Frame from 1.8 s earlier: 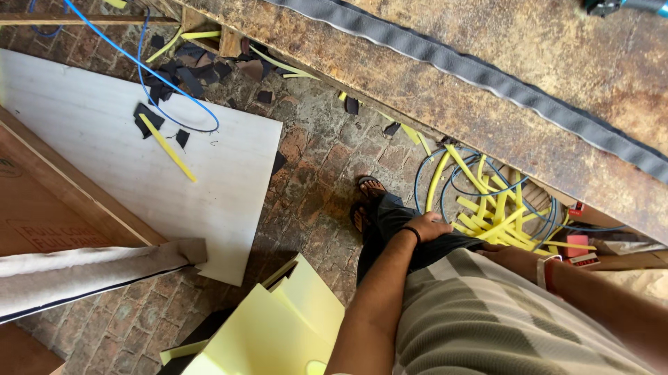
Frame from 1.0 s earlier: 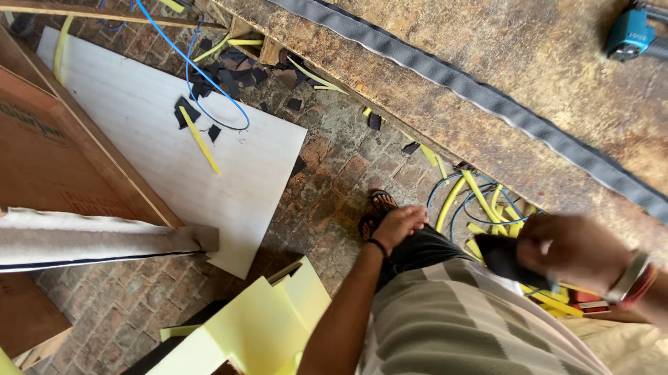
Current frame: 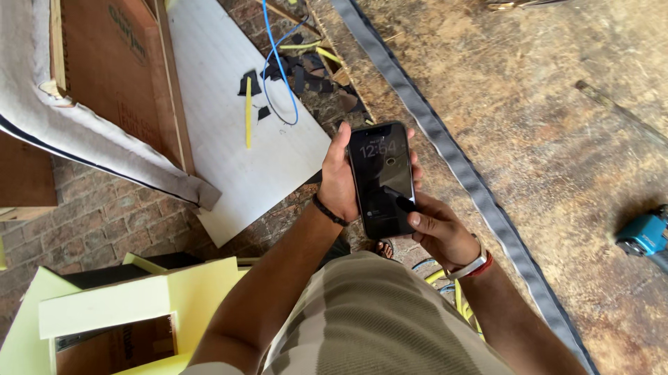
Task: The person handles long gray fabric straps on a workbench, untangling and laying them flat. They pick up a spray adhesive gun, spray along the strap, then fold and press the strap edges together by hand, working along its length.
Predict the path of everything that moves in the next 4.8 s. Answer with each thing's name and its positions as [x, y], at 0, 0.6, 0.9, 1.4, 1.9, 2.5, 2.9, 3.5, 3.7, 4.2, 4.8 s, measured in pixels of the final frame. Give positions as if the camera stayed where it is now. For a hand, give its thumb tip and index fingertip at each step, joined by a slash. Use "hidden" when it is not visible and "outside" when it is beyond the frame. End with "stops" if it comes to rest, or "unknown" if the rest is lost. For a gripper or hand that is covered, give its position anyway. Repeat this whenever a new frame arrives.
black smartphone: [383, 180] [289, 91] [281, 67] [294, 46] [360, 115] [383, 234] hidden hidden hidden hidden hidden
left hand: [339, 122]/[411, 130] [249, 30]/[305, 37] [243, 7]/[300, 22] outside [347, 84]/[363, 103] [364, 193]/[371, 190] [364, 197]/[371, 194] [313, 111]/[317, 115] [312, 86]/[317, 89] [275, 26]/[280, 31] outside
right hand: [411, 212]/[388, 193] [312, 104]/[306, 111] [299, 86]/[297, 93] [319, 57]/[315, 84] [354, 114]/[351, 118] [369, 212]/[373, 219] [364, 212]/[378, 222] [341, 110]/[351, 110] [349, 74]/[355, 72] [351, 6]/[351, 3] outside

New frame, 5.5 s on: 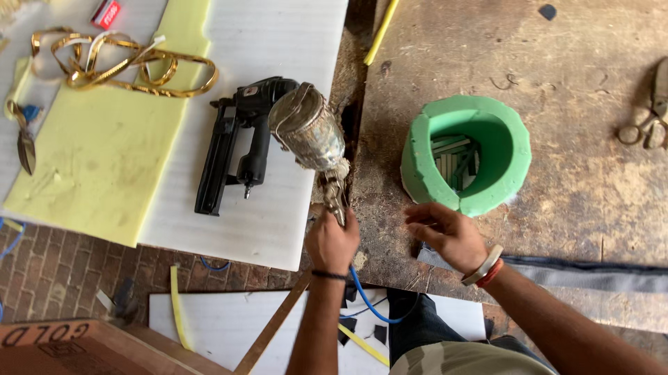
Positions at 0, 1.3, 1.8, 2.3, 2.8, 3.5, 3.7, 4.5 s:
glue-crusted metal spray gun: [318, 151] outside outside outside outside outside outside outside
blue air hose: [367, 302] outside outside outside outside outside outside outside
left hand: [346, 210]/[342, 216] outside outside outside outside outside outside outside
right hand: [413, 229]/[409, 213] outside outside outside outside outside outside outside

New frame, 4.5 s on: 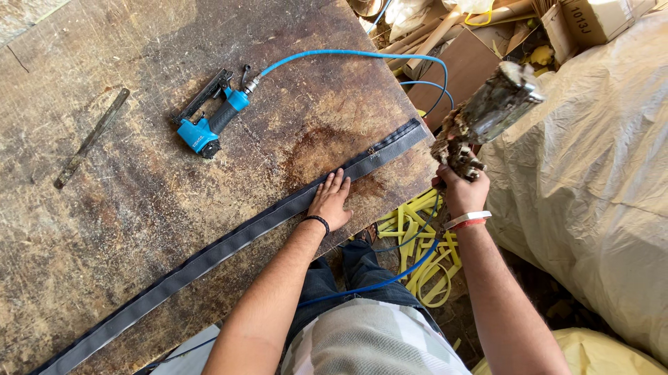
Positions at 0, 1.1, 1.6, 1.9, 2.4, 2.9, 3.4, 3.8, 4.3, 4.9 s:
glue-crusted metal spray gun: [478, 122] [403, 146] [355, 162] [393, 151] [327, 178] [324, 176] [283, 183] [229, 214] [206, 225] [240, 208]
blue air hose: [392, 280] [364, 313] [343, 328] [339, 318] [319, 344] [303, 345] [303, 348] [283, 366] outside outside
left hand: [350, 211]/[347, 175] [293, 240]/[284, 208] [271, 249]/[264, 219] [266, 254]/[259, 223] [251, 260]/[241, 232] [240, 269]/[228, 241] [222, 282]/[203, 258] [197, 299]/[184, 271] [184, 305]/[169, 281] [184, 308]/[165, 283]
right hand: [443, 167]/[451, 152] [383, 203]/[385, 199] [347, 219]/[351, 214] [374, 204]/[379, 199] [325, 237]/[330, 232] [316, 232]/[320, 222] [292, 239]/[294, 222] [246, 265]/[250, 253] [223, 281]/[226, 261] [251, 260]/[255, 246]

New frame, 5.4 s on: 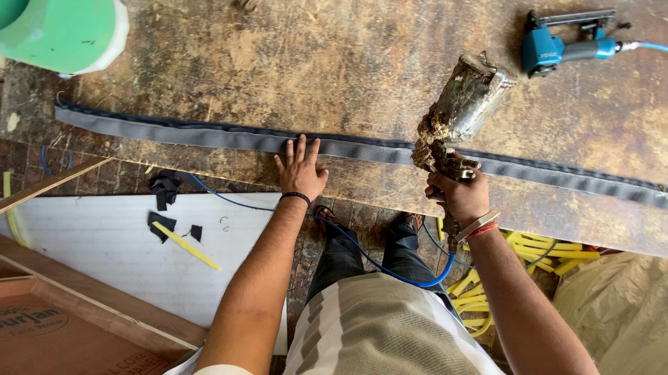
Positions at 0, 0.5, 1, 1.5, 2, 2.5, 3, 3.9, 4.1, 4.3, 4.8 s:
glue-crusted metal spray gun: [456, 117] [446, 120] [380, 103] [379, 101] [333, 90] [317, 102] [289, 114] [339, 135] [293, 126] [262, 116] [254, 118]
blue air hose: [405, 280] [391, 276] [355, 266] [350, 260] [348, 251] [302, 255] [235, 263] [248, 273] [245, 272] [231, 267] [182, 277]
left hand: [325, 172]/[316, 139] [316, 172]/[308, 140] [295, 164]/[284, 134] [292, 165]/[283, 135] [263, 165]/[252, 136] [245, 155]/[244, 133] [222, 153]/[222, 126] [217, 157]/[217, 128] [209, 156]/[209, 126] [199, 156]/[198, 125] [180, 154]/[181, 122]
right hand: [432, 176]/[438, 162] [421, 176]/[438, 154] [366, 168]/[384, 145] [362, 161]/[374, 147] [330, 155]/[336, 153] [305, 162]/[313, 155] [265, 172]/[277, 163] [303, 178]/[314, 171] [266, 174]/[272, 171] [239, 170]/[253, 152] [225, 168]/[242, 154]

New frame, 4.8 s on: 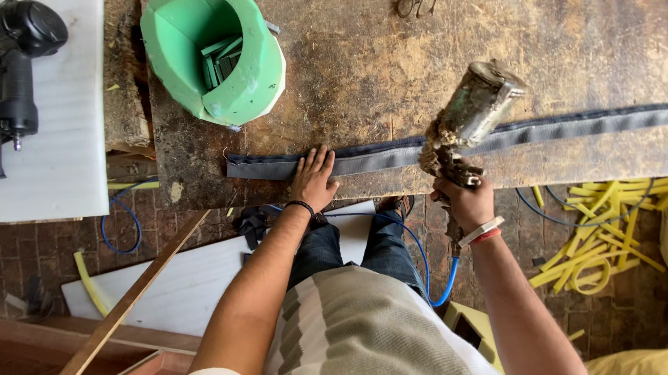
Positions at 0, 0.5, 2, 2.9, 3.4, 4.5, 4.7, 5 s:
glue-crusted metal spray gun: [467, 122] [426, 129] [276, 126] [478, 134] [555, 124] [294, 85] [169, 96] [145, 68]
blue air hose: [433, 303] [393, 310] [350, 294] [411, 309] [452, 294] [336, 242] [282, 262] [253, 250]
left hand: [337, 183]/[332, 149] [311, 184]/[309, 154] [239, 200]/[227, 181] [312, 185]/[305, 188] [336, 178]/[328, 183] [318, 178]/[305, 158] [210, 173]/[196, 165] [166, 137]/[161, 127]
right hand: [439, 181]/[447, 162] [400, 185]/[403, 177] [281, 189]/[285, 168] [440, 185]/[444, 179] [510, 172]/[517, 164] [277, 166]/[293, 114] [216, 204]/[201, 159] [250, 205]/[248, 185]

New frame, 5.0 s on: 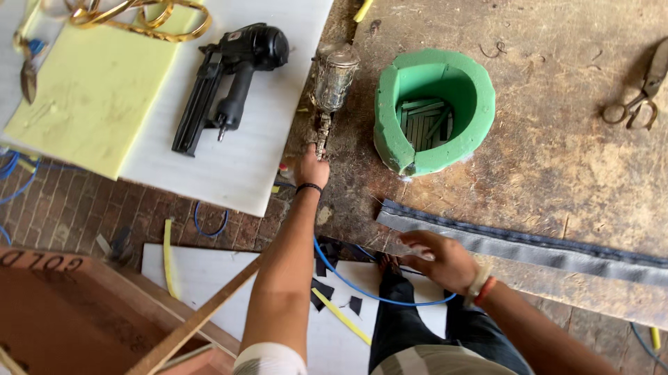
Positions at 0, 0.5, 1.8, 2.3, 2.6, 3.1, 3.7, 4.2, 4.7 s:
blue air hose: [360, 291] [359, 274] hidden hidden hidden hidden hidden outside outside
left hand: [319, 160]/[317, 150] [327, 156]/[315, 142] outside outside outside outside outside outside outside
right hand: [404, 258]/[401, 236] [460, 248]/[458, 231] outside outside outside outside outside outside outside

